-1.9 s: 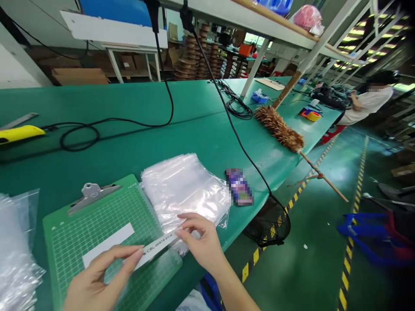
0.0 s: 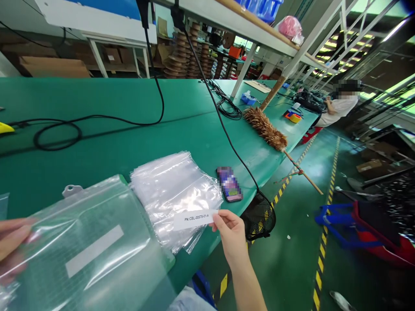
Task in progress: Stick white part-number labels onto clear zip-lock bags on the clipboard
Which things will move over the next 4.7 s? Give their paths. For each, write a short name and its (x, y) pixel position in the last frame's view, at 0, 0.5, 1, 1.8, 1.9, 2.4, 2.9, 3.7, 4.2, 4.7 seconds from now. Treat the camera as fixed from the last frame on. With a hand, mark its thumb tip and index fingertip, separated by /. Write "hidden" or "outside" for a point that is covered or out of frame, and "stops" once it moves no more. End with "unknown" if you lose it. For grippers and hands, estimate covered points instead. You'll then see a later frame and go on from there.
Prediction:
white part-number label: (195, 219) (184, 225) (177, 228) (130, 244) (129, 242) (104, 271) (109, 268) (94, 244) (97, 248) (98, 248)
clear zip-lock bag: hidden hidden hidden (88, 269) (89, 267) (98, 261) (102, 259) stops
right hand: (213, 214)/(212, 215) (203, 219)/(203, 220) (195, 224)/(198, 223) (140, 234)/(151, 229) (138, 233)/(149, 228) (117, 252)/(127, 248) (120, 252)/(130, 247) (107, 231)/(116, 228) (107, 236)/(116, 232) (108, 236)/(116, 233)

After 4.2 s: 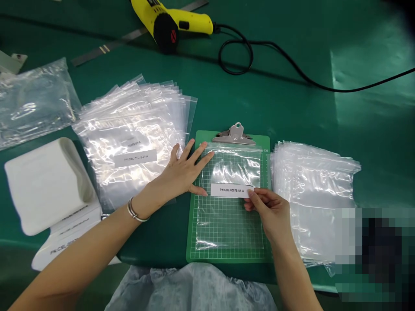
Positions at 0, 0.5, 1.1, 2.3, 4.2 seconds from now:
right hand: (248, 191)/(248, 190) (248, 192)/(248, 191) (246, 191)/(245, 192) (256, 188)/(248, 202) (330, 265)/(348, 242)

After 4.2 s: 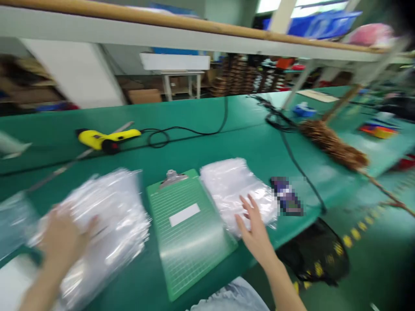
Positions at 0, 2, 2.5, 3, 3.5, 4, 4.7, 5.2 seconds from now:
white part-number label: hidden hidden hidden outside (189, 238) (256, 212) (255, 212) (234, 211)
clear zip-lock bag: (239, 192) (239, 192) (239, 192) (239, 192) (239, 192) (239, 196) (211, 196) (183, 225)

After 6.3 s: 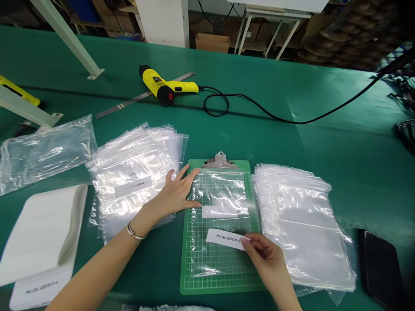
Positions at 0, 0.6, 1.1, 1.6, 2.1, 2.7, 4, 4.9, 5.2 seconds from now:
white part-number label: (227, 239) (240, 211) (243, 154) (249, 170) (237, 214) (222, 219) (220, 212) stops
right hand: (242, 238)/(241, 240) (256, 211)/(255, 210) (248, 166)/(247, 165) (255, 178)/(262, 176) (248, 216)/(248, 214) (232, 217)/(233, 217) (229, 208)/(231, 210) (233, 205)/(232, 212) (234, 201)/(236, 197)

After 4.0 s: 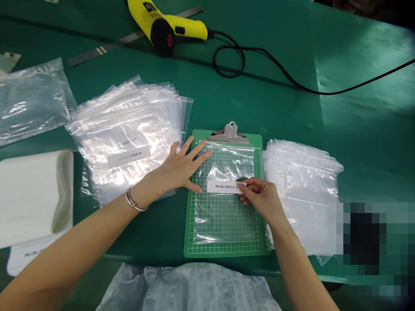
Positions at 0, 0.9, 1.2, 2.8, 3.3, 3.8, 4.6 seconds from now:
white part-number label: (225, 187) (225, 184) (228, 185) (137, 152) (130, 159) stops
clear zip-lock bag: (225, 194) (225, 194) (225, 194) (129, 163) (115, 169) (99, 183) (99, 183)
folded strip of label backing paper: (36, 204) (36, 204) (36, 204) (36, 204) (36, 204) outside outside
right hand: (236, 183)/(237, 186) (241, 181)/(238, 188) (245, 177)/(245, 173) (279, 241)/(288, 222) (247, 237)/(251, 209) outside/(74, 267) outside/(76, 303)

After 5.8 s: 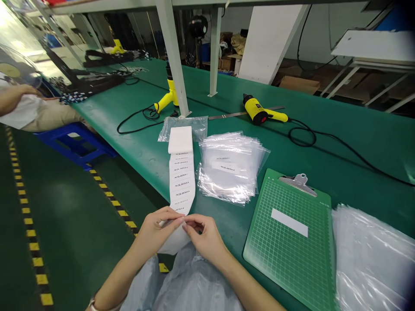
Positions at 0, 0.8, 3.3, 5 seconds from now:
folded strip of label backing paper: (181, 177) (181, 177) hidden (200, 160)
white part-number label: (174, 219) (175, 221) (344, 271) outside
clear zip-lock bag: (376, 263) (376, 263) (376, 263) (289, 235)
left hand: (182, 218)/(186, 220) (183, 218)/(186, 217) (325, 256)/(307, 241) (288, 208)/(293, 194)
right hand: (184, 225)/(176, 221) (185, 226)/(179, 222) (384, 294)/(373, 288) outside

